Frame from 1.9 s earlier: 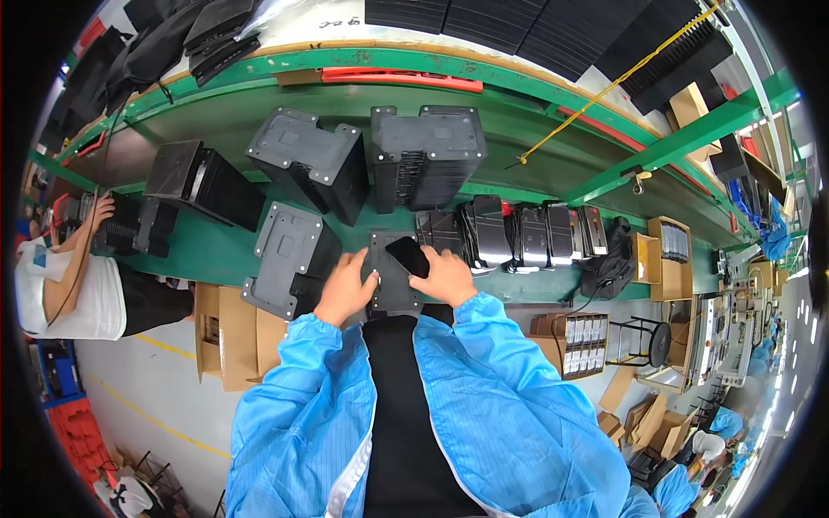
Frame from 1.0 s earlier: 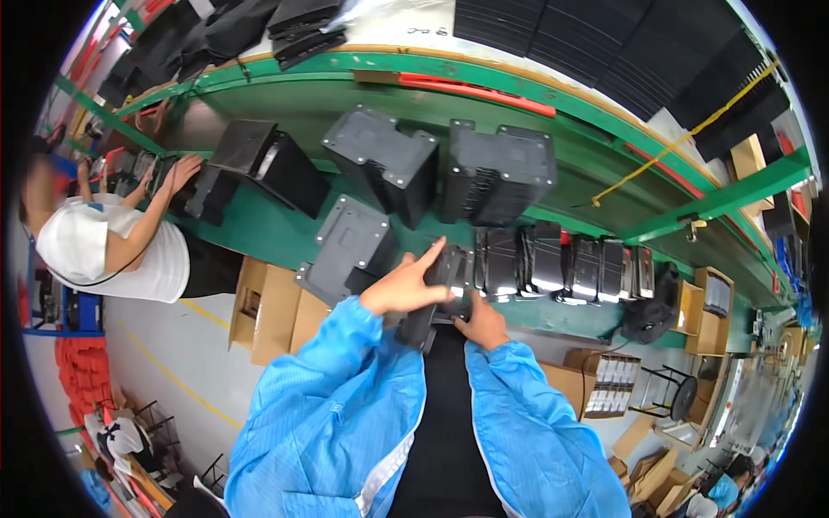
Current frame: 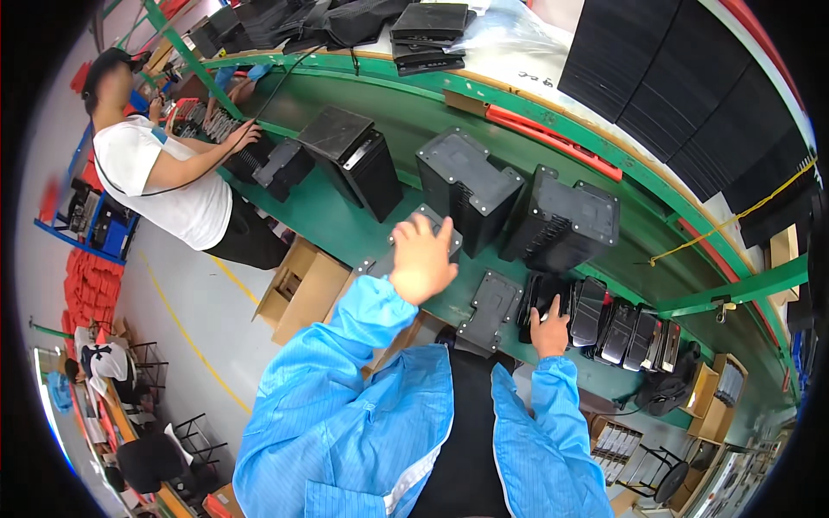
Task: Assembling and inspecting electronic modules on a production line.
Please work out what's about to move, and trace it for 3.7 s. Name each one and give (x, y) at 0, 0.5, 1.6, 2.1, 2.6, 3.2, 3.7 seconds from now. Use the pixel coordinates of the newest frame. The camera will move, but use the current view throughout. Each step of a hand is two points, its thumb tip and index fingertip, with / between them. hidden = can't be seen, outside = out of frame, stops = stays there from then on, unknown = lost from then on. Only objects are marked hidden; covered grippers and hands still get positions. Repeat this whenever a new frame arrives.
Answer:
dark gray plastic tray: (490, 310) (490, 310) (409, 251) stops
glossy black screen panel: hidden hidden (495, 293) (497, 299) (545, 299) stops
left hand: (450, 269)/(454, 218) (509, 319)/(497, 267) (417, 271)/(429, 210) (484, 308)/(488, 278) (472, 299)/(461, 284) (515, 319)/(497, 272) (495, 313)/(507, 233)
right hand: (534, 314)/(559, 296) (482, 353)/(496, 336) (470, 306)/(502, 281) (469, 313)/(497, 288) (512, 313)/(540, 289) (492, 356)/(507, 338) (482, 326)/(510, 301)

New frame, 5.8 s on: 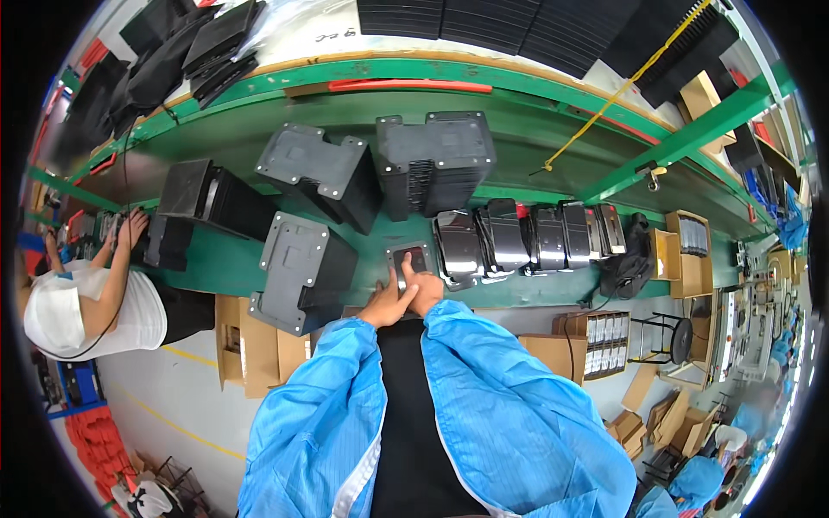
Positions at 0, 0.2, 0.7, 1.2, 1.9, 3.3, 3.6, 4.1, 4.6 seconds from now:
dark gray plastic tray: (409, 277) (409, 277) (408, 275) (410, 274) (292, 266) (288, 256) hidden hidden hidden
dark gray plastic tray: hidden hidden hidden hidden (412, 271) (343, 306) (288, 264) stops
glossy black screen panel: (409, 268) (410, 265) (460, 241) (463, 246) (463, 246) hidden hidden hidden hidden
glossy black screen panel: hidden hidden hidden hidden (413, 261) (462, 241) (465, 234) (463, 248) (463, 248)
left hand: (415, 285)/(394, 269) (410, 279)/(387, 266) (409, 283)/(378, 250) (436, 275)/(397, 235) (322, 274)/(300, 214) (329, 304)/(333, 291) (277, 251)/(276, 231) (376, 296)/(378, 267) (420, 284)/(416, 254)
right hand: (402, 286)/(410, 252) (398, 279)/(411, 245) (444, 268)/(461, 239) (434, 314)/(436, 292) (398, 289)/(414, 246) (449, 262)/(466, 228) (458, 258)/(472, 225) (432, 300)/(432, 282) unknown

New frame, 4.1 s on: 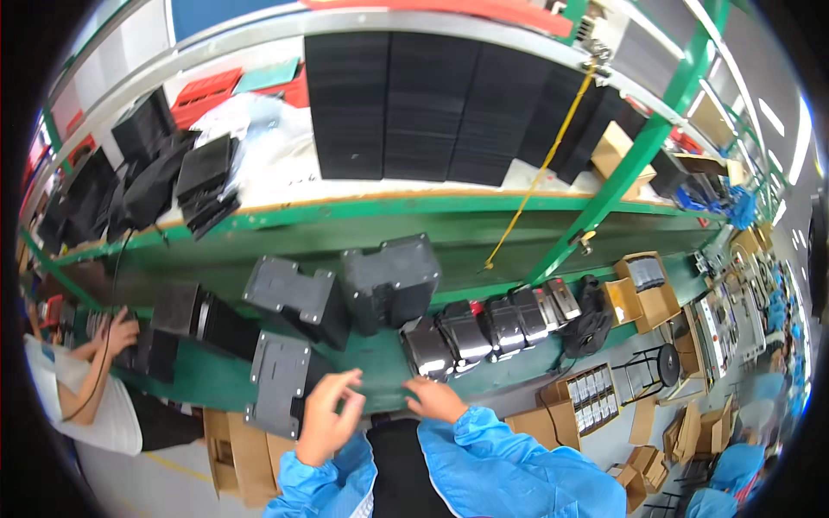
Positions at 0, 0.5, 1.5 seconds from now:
red compartment tray: (440, 10) (440, 10) (379, 277)
left hand: (360, 398)/(357, 375) (395, 386)/(387, 362) (327, 324)/(327, 308)
right hand: (409, 400)/(406, 385) (523, 32)/outside (474, 281)/(464, 265)

